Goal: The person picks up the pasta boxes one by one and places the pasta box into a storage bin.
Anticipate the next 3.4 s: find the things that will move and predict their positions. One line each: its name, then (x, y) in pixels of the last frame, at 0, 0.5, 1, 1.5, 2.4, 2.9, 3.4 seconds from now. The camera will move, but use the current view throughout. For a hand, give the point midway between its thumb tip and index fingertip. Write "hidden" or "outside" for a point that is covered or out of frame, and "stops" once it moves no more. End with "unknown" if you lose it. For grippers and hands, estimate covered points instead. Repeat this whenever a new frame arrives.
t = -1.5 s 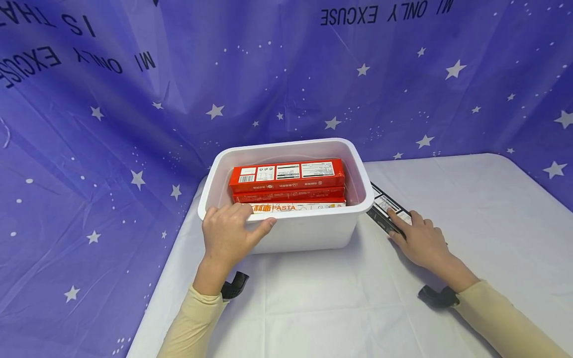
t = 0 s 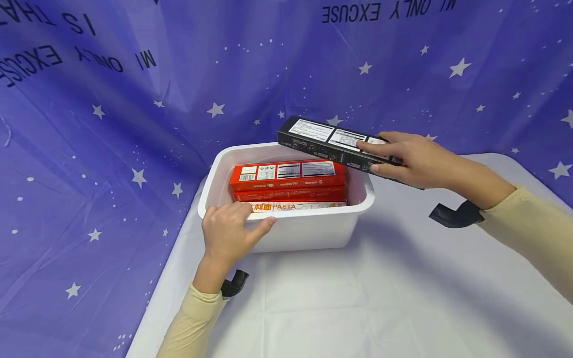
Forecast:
black pasta box: (348, 148) (289, 178) (284, 193) (280, 197) (283, 202) stops
right hand: (365, 159) (311, 185) (300, 202) (295, 205) (295, 209) stops

